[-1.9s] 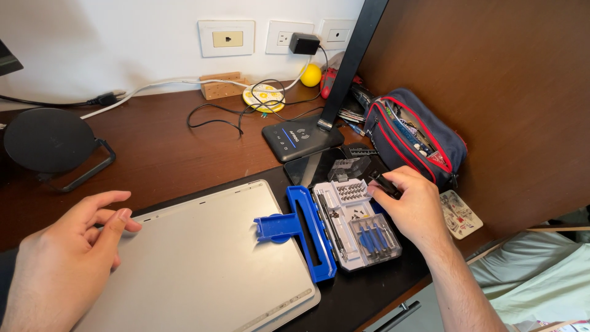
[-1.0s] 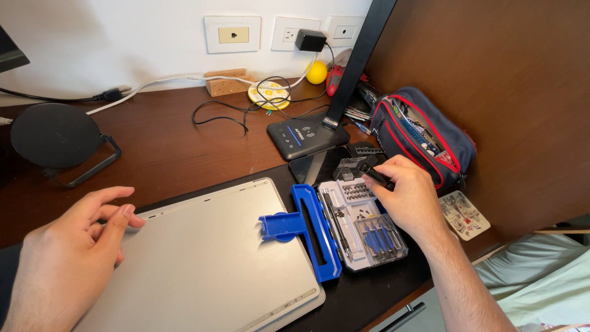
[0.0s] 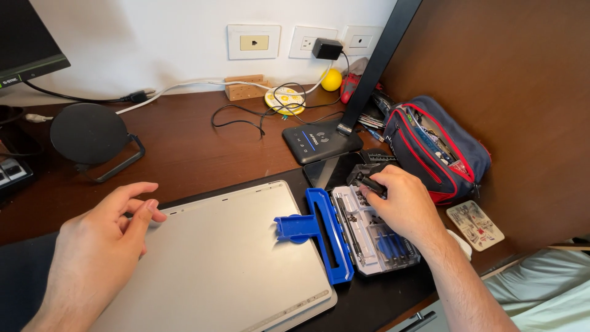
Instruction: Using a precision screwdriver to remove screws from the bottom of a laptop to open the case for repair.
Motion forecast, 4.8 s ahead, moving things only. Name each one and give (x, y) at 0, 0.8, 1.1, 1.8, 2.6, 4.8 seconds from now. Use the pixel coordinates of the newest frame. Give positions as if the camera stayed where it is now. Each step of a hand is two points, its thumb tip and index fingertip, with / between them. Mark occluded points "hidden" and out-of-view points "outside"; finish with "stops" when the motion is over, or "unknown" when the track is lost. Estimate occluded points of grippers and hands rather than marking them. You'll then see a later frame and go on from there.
black precision screwdriver: (373, 185) (342, 173) (215, 176) (260, 156) (259, 158) (400, 187)
left hand: (146, 205)/(155, 190) (139, 207)/(170, 199) (176, 214)/(175, 192) (167, 207)/(170, 203) (171, 209)/(173, 207) (182, 270)/(155, 290)
right hand: (363, 188)/(366, 193) (316, 176)/(315, 182) (186, 184)/(187, 184) (236, 152)/(230, 145) (238, 148)/(228, 142) (384, 191)/(381, 184)

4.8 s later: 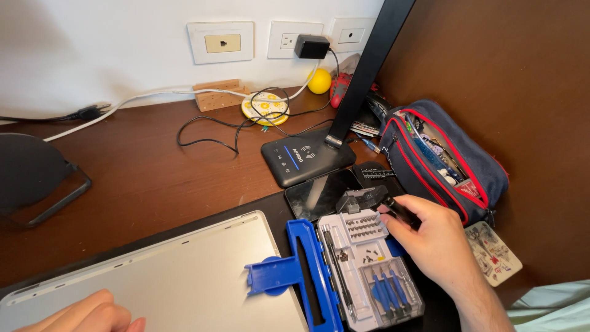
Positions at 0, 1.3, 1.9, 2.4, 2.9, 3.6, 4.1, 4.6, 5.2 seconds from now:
black precision screwdriver: (403, 213) (451, 249) (425, 234) (378, 225) (363, 225) (177, 233) (181, 236) (208, 215) (203, 218)
left hand: (146, 321)/outside (111, 299)/(93, 331) (105, 293)/(93, 329) (102, 286)/(85, 318) (85, 276)/(68, 298) outside/(1, 299) (134, 292)/(134, 263) (107, 259)/(114, 256) (125, 260)/(132, 258)
right hand: (384, 218)/(380, 209) (442, 228)/(436, 223) (398, 230)/(394, 224) (376, 233)/(367, 218) (382, 230)/(361, 215) (160, 250)/(162, 260) (155, 245)/(151, 254) (181, 218)/(173, 218) (176, 220)/(168, 220)

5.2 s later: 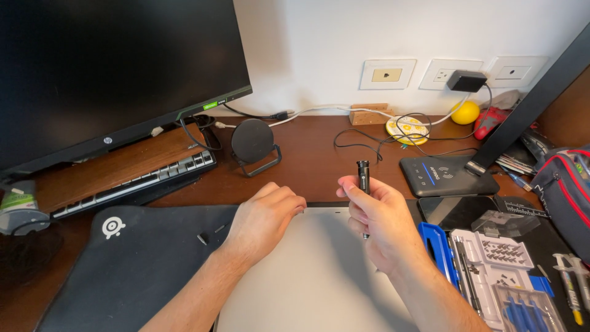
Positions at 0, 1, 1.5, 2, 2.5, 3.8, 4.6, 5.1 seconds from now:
black precision screwdriver: (364, 189) (363, 188) (362, 188) (347, 179) (332, 174) (340, 193) (340, 194) (317, 185)
left hand: (300, 207)/(301, 209) (293, 209)/(297, 212) (295, 209)/(297, 214) (293, 201)/(294, 199) (298, 212)/(298, 208) (298, 219)/(298, 203) (300, 219)/(293, 210) (282, 203)/(285, 194)
right hand: (346, 185)/(340, 185) (345, 185)/(339, 185) (343, 185)/(337, 185) (337, 190)/(337, 176) (324, 179)/(330, 177) (344, 184)/(329, 194) (339, 189)/(326, 193) (309, 186)/(314, 190)

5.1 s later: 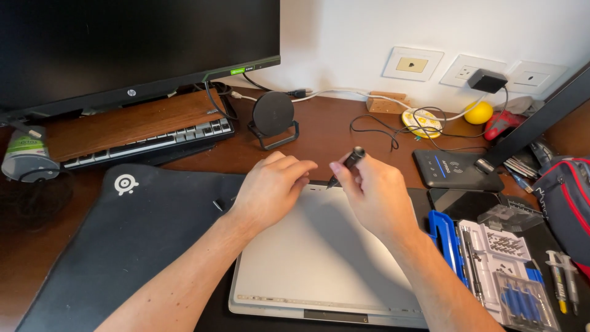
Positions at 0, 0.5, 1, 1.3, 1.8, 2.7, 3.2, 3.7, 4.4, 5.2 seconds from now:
black precision screwdriver: (347, 167) (334, 160) (332, 161) (330, 161) (327, 161) (326, 168) (325, 172) (325, 172) (328, 170) (330, 167)
left hand: (306, 181)/(310, 172) (302, 190)/(306, 190) (305, 188)/(306, 188) (306, 189)/(308, 187) (317, 185)/(320, 183) (334, 179)/(327, 167) (331, 174)/(332, 164) (334, 180)/(330, 165) (328, 178)/(336, 163) (321, 180)/(329, 166)
right hand: (339, 166)/(342, 171) (328, 158)/(340, 176) (327, 162)/(337, 176) (324, 164)/(333, 174) (318, 170)/(325, 178) (319, 148)/(332, 150) (325, 149)/(332, 147) (319, 148)/(327, 146) (329, 149)/(333, 144) (329, 144)/(330, 144)

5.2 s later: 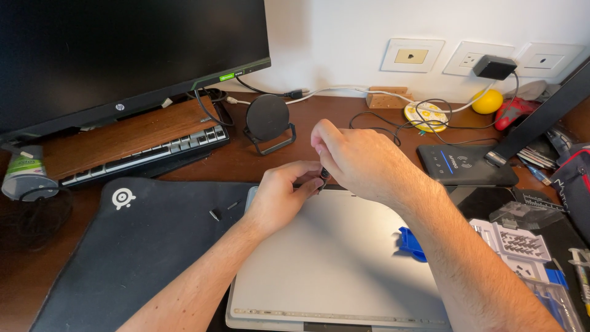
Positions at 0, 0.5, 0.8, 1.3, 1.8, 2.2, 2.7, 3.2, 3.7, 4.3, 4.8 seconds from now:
black precision screwdriver: (325, 172) (320, 178) (320, 178) (321, 177) (321, 177) (322, 177) (323, 178) (338, 156) (363, 132) (278, 161) (252, 159)
small silver screwdriver bit: (319, 191) hidden hidden hidden hidden hidden (318, 193) (325, 176) (342, 155) (263, 195) (248, 189)
left hand: (317, 185)/(325, 170) (321, 187)/(318, 174) (322, 185)/(322, 179) (323, 187)/(321, 175) (322, 189)/(321, 175) (325, 190)/(320, 177) (312, 196)/(315, 190) (310, 184)/(309, 180) (311, 169)/(312, 175) (269, 188)/(275, 173) (247, 185)/(255, 174)
right hand: (322, 148)/(324, 147) (312, 159)/(317, 154) (315, 160)/(319, 155) (316, 162)/(320, 156) (319, 160)/(320, 156) (320, 160)/(319, 157) (322, 156)/(325, 157) (335, 141)/(343, 136) (365, 110)/(370, 109) (268, 153)/(276, 150) (239, 149)/(248, 149)

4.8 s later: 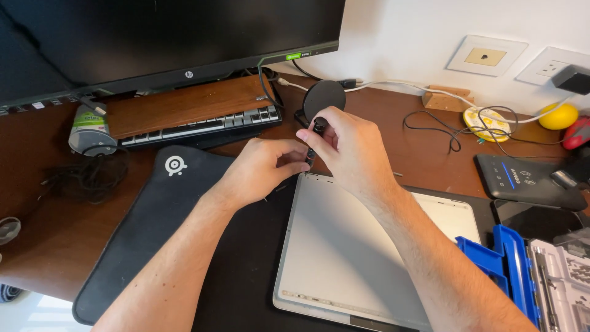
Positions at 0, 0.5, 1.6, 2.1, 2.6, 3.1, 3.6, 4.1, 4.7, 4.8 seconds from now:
black precision screwdriver: (314, 143) (314, 144) (314, 144) (312, 144) (312, 145) (312, 146) (311, 147) (298, 141) hidden hidden
left hand: (304, 168)/(313, 158) (304, 168)/(313, 157) (303, 168)/(312, 158) (303, 168)/(311, 159) (302, 168)/(310, 159) (302, 168)/(310, 159) (303, 169)/(307, 161) (304, 173)/(300, 166) (309, 174)/(309, 143) (310, 171)/(317, 149)
right hand: (304, 130)/(313, 132) (306, 132)/(313, 132) (307, 133)/(312, 131) (304, 135)/(309, 132) (304, 136)/(309, 132) (304, 136)/(309, 132) (305, 138)/(308, 134) (299, 137)/(313, 149) (296, 142)/(314, 143) (296, 152)/(310, 145)

